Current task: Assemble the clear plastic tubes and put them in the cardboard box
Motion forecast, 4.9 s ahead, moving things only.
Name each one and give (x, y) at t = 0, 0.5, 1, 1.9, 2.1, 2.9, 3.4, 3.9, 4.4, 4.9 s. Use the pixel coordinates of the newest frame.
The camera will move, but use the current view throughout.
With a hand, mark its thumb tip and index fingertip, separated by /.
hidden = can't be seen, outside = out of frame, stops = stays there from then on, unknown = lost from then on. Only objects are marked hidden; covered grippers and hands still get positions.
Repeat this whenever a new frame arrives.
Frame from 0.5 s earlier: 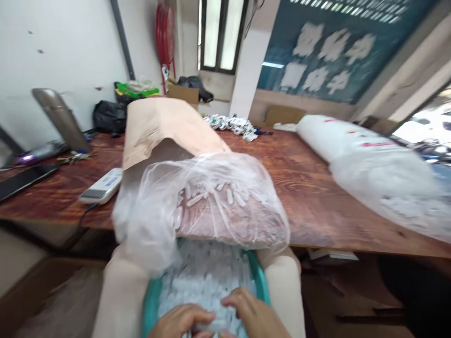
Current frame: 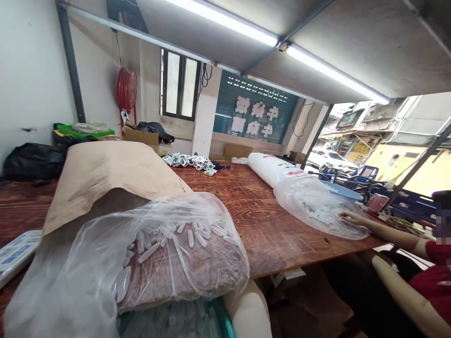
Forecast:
right hand: (173, 331)/(179, 331) outside outside outside outside outside outside outside outside outside

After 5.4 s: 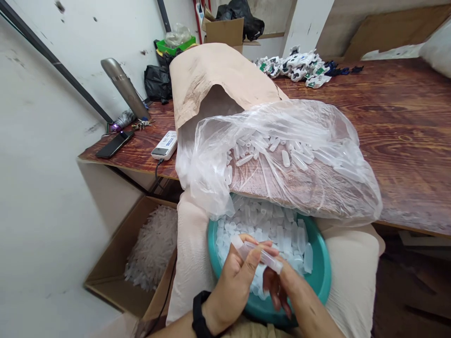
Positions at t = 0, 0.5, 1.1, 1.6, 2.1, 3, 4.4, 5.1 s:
clear plastic tubes: (256, 253) (256, 254) (255, 246) (260, 238) (260, 245) (264, 278) (260, 244) (250, 239)
left hand: (258, 248)/(262, 248) (258, 248)/(259, 247) (255, 237)/(255, 235) (265, 246)/(256, 234) (279, 261)/(267, 253) (262, 278)/(269, 271) (249, 245)/(255, 240) (259, 247)/(253, 236)

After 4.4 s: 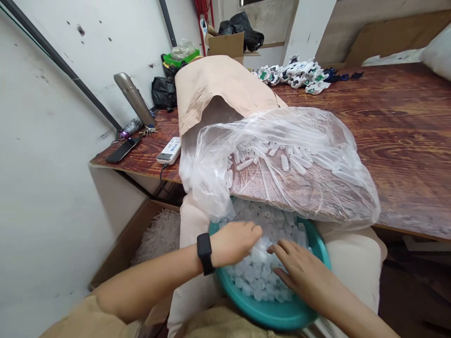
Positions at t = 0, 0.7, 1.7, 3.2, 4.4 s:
clear plastic tubes: (259, 246) (249, 241) (259, 272) (264, 230) (262, 277)
left hand: (248, 247)/(255, 242) (258, 248)/(252, 238) (256, 277)/(263, 268) (267, 236)/(257, 233) (253, 267)/(263, 262)
right hand: (278, 267)/(270, 262) (276, 256)/(266, 254) (279, 278)/(273, 272) (272, 272)/(262, 274) (290, 279)/(280, 261)

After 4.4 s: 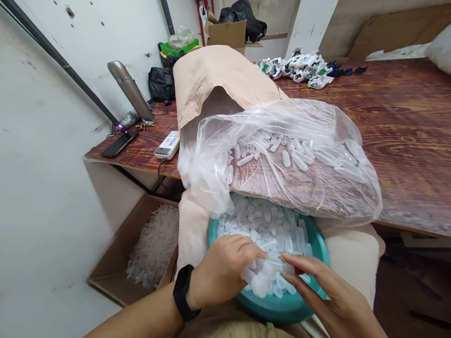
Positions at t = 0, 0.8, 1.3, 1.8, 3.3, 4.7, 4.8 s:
clear plastic tubes: (262, 274) (265, 284) (248, 286) (143, 234) hidden hidden hidden
clear plastic tubes: hidden hidden hidden hidden (255, 244) (272, 277) (274, 273)
left hand: (253, 263)/(264, 258) (266, 291)/(266, 275) (252, 294)/(255, 281) (150, 229)/(133, 212) (261, 245)/(251, 243) (274, 282)/(273, 275) (275, 279)/(271, 273)

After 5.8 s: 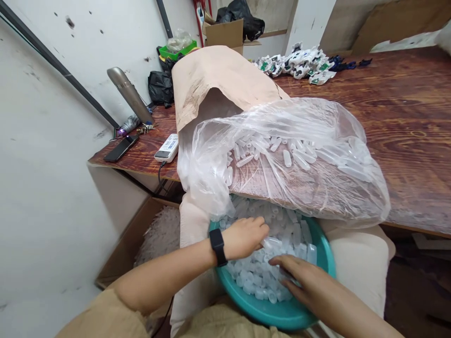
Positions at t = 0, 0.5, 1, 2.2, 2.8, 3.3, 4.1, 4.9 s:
clear plastic tubes: (268, 241) (251, 239) (260, 259) (273, 290) (280, 300) (269, 244) (255, 247) (250, 249)
left hand: (262, 245)/(264, 238) (259, 248)/(259, 237) (264, 266)/(268, 257) (271, 295)/(278, 284) (281, 311)/(286, 297) (267, 251)/(272, 245) (270, 257)/(266, 252) (256, 239)/(253, 236)
right hand: (285, 275)/(270, 266) (276, 271)/(263, 264) (280, 265)/(270, 253) (284, 296)/(285, 299) (294, 300)/(287, 292) (290, 280)/(285, 286) (285, 252)/(277, 245) (283, 255)/(282, 249)

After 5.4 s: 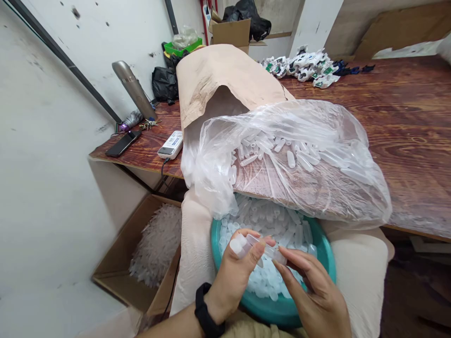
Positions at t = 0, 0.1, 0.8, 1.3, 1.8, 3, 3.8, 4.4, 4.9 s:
clear plastic tubes: (252, 248) (254, 248) (259, 256) (260, 253) (270, 226) (246, 234) (254, 244) (256, 250) (257, 248)
left hand: (263, 242)/(257, 238) (267, 245)/(260, 242) (269, 251)/(265, 248) (276, 254)/(273, 249) (264, 228)/(265, 223) (260, 227)/(253, 217) (263, 241)/(254, 237) (269, 247)/(259, 241) (267, 244)/(259, 237)
right hand: (279, 264)/(278, 252) (283, 262)/(281, 254) (287, 262)/(279, 287) (290, 262)/(286, 296) (272, 273)/(258, 267) (270, 244)/(262, 235) (284, 251)/(276, 242) (282, 262)/(274, 279) (278, 266)/(273, 264)

